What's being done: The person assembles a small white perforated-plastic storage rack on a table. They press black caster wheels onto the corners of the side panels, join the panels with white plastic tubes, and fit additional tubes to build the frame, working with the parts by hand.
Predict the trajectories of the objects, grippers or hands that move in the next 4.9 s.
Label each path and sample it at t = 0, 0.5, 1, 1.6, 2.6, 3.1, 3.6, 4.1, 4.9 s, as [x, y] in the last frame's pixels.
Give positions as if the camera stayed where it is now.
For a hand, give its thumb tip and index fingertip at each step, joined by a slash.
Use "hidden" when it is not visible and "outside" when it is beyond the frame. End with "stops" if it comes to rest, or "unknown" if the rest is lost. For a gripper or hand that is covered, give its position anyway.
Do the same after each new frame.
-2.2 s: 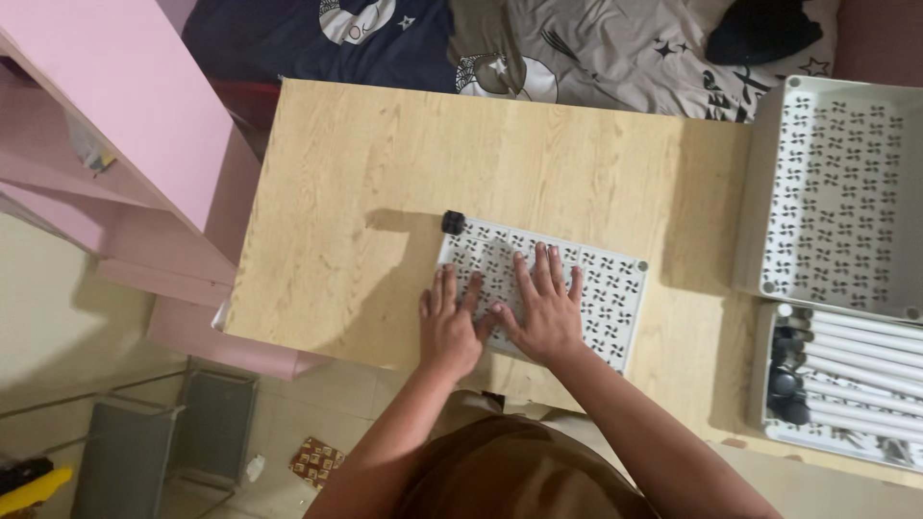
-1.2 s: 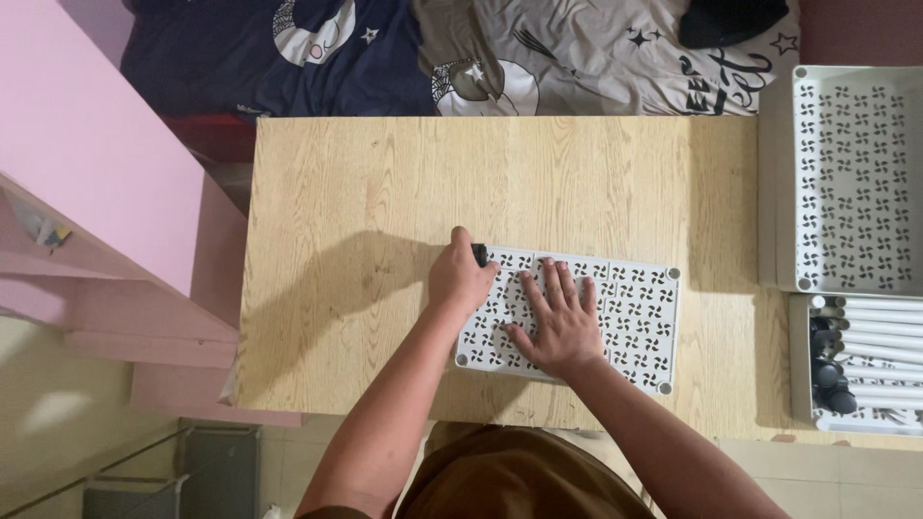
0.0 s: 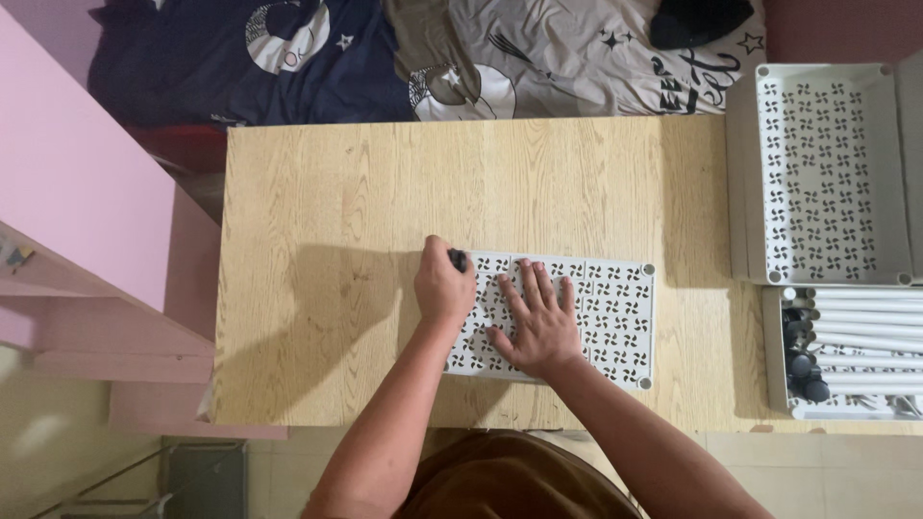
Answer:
white perforated plastic tray: [551, 319] [551, 319] [551, 319] [551, 319] [507, 299] [532, 276] [556, 241] [532, 269] [509, 268]
black caster wheel: [457, 261] [463, 261] [613, 298] [770, 304] [828, 296] stops
left hand: [469, 252]/[449, 248] [474, 266]/[464, 237] [602, 313]/[610, 274] [738, 313]/[747, 282] [512, 282]/[491, 265] [453, 237]/[425, 232] [416, 220]/[420, 222] [457, 301]/[424, 264] [457, 216]/[425, 172]
right hand: [490, 326]/[506, 274] [500, 303]/[505, 261] [611, 302]/[608, 283] [738, 305]/[737, 292] [631, 288]/[626, 305] [659, 235]/[644, 245] [760, 260]/[722, 252] [643, 302]/[670, 277] [571, 328]/[573, 304]

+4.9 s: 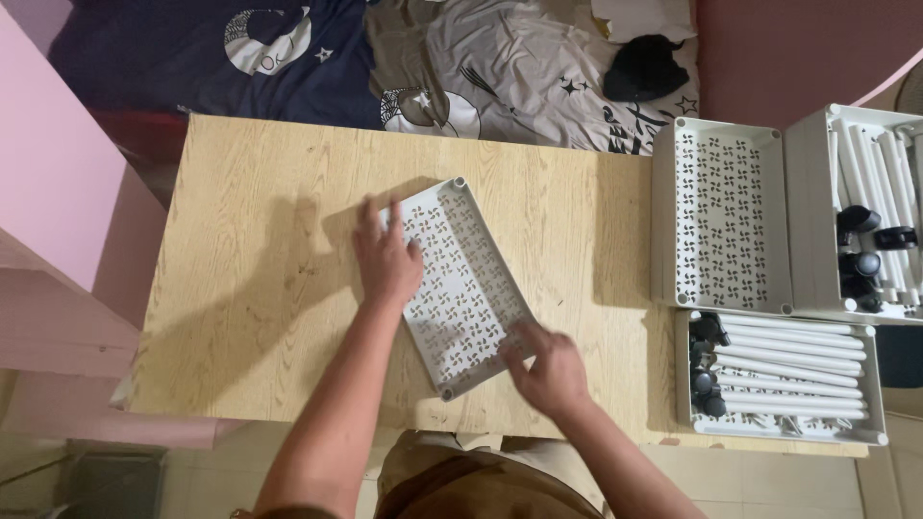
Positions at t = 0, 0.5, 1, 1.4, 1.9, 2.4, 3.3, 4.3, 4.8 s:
white perforated plastic tray: [456, 288] [483, 270] [696, 213] [719, 211] [732, 212] [734, 212] [752, 212] [752, 212] [742, 211]
left hand: [415, 239]/[389, 197] [421, 329]/[404, 289] [581, 247]/[583, 203] [616, 237]/[617, 196] [632, 242]/[629, 197] [647, 256]/[625, 210] [436, 328]/[408, 291] [567, 288]/[553, 239] [667, 265]/[641, 213]
right hand: [504, 345]/[509, 325] [532, 326]/[537, 296] [685, 292]/[688, 267] [702, 285]/[702, 267] [684, 282]/[688, 274] [695, 279]/[701, 269] [513, 354]/[536, 307] [654, 319]/[681, 285] [696, 314]/[724, 275]

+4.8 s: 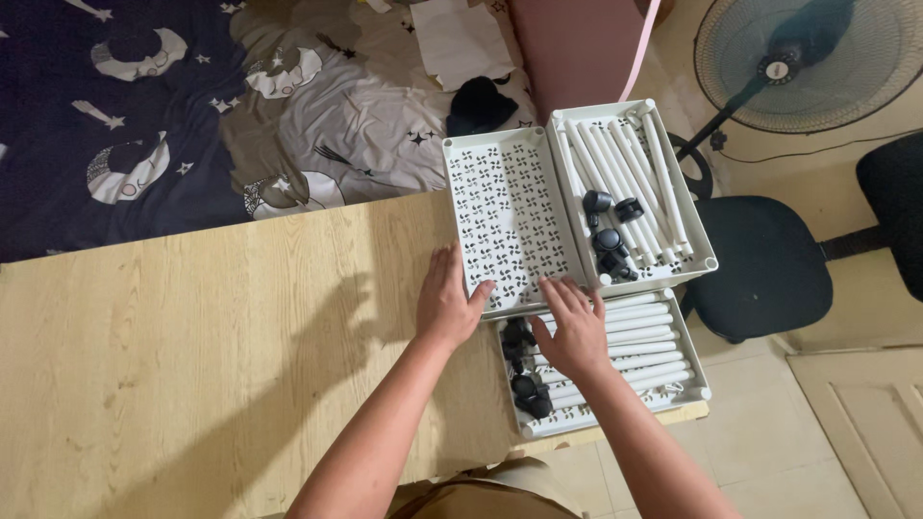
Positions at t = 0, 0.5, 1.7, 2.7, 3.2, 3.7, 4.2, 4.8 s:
white perforated plastic tray: [515, 221] [501, 224] [289, 344] [304, 314] [291, 321] [297, 388] [317, 368] [321, 368]
left hand: [491, 282]/[455, 241] [454, 283]/[443, 257] [274, 403]/[262, 375] [259, 331]/[266, 300] [245, 323]/[259, 285] [284, 412]/[285, 386] [302, 421]/[298, 405] [337, 394]/[313, 353]
right hand: [535, 320]/[544, 278] [539, 318]/[521, 307] [363, 413]/[367, 380] [366, 308]/[363, 261] [354, 279]/[339, 241] [396, 395]/[380, 366] [401, 408]/[389, 400] [394, 395]/[406, 347]

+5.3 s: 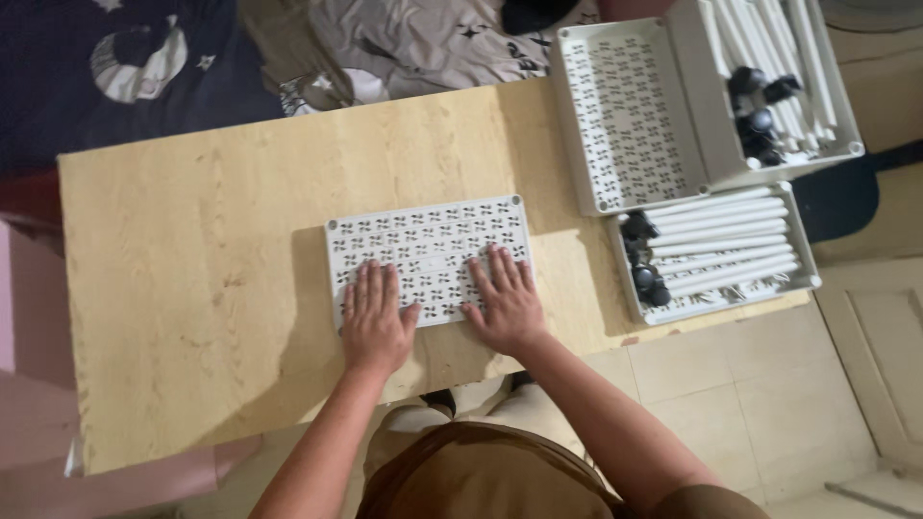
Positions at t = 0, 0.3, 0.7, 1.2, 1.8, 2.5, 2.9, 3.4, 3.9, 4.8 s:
black caster wheel: [645, 277] [645, 277] [645, 277] [641, 284] [644, 284] [531, 294] [378, 331] [325, 330] [331, 333] hidden
left hand: [415, 301]/[386, 264] [411, 298]/[383, 267] [570, 303]/[568, 277] [617, 315]/[621, 292] [623, 311]/[633, 292] [517, 297]/[515, 261] [392, 321]/[377, 295] [349, 317]/[334, 293] [355, 324]/[343, 302] [360, 302]/[342, 275]
right hand: [464, 303]/[476, 256] [478, 305]/[476, 269] [631, 310]/[633, 298] [628, 322]/[633, 301] [635, 315]/[636, 297] [527, 294]/[518, 272] [409, 326]/[394, 290] [400, 325]/[391, 280] [399, 343]/[391, 285] [387, 338]/[374, 289]

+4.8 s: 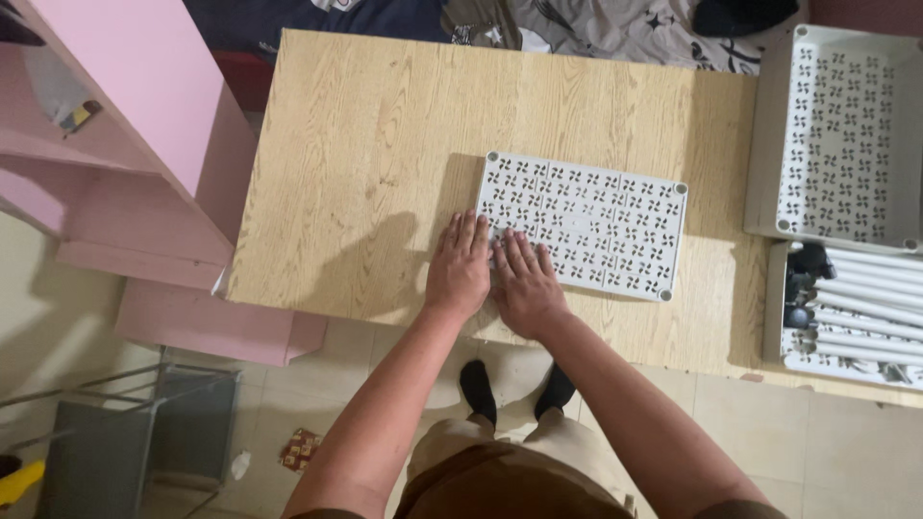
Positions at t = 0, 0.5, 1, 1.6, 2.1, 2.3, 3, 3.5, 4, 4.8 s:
black caster wheel: [798, 317] [798, 317] [798, 317] [798, 317] [798, 317] [801, 316] [818, 313] [690, 292] [694, 289] [680, 289]
left hand: [487, 247]/[478, 217] [486, 254]/[480, 222] [502, 260]/[493, 210] [640, 294]/[652, 242] [736, 321]/[755, 287] [738, 324]/[751, 288] [749, 309]/[770, 280] [654, 289]/[661, 261] [643, 291]/[675, 282] [603, 286]/[605, 233]
right hand: [495, 290]/[499, 241] [493, 297]/[501, 243] [508, 291]/[532, 234] [660, 308]/[710, 268] [758, 332]/[771, 302] [755, 329]/[763, 304] [754, 310]/[761, 298] [651, 296]/[663, 284] [663, 310]/[669, 297] [639, 299]/[643, 278]

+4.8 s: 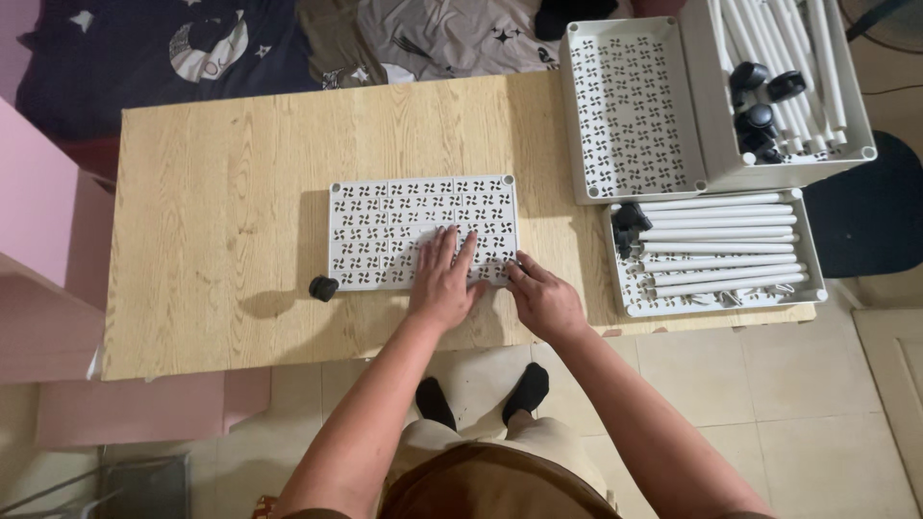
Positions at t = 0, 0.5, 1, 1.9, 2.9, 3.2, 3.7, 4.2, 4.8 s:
black caster wheel: [630, 218] [630, 218] [630, 218] [630, 218] [623, 220] [621, 221] [606, 217] [508, 219] [355, 211]
left hand: [482, 282]/[470, 234] [484, 288]/[465, 242] [489, 278]/[465, 233] [491, 267]/[468, 230] [600, 239]/[588, 211] [601, 240]/[598, 214] [593, 234]/[587, 207] [506, 232]/[501, 203] [376, 223]/[366, 199]
right hand: [510, 287]/[509, 267] [513, 293]/[509, 273] [515, 284]/[513, 264] [511, 288]/[535, 251] [610, 241]/[621, 225] [611, 239]/[616, 225] [598, 236]/[603, 220] [521, 232]/[522, 209] [406, 259]/[417, 200]

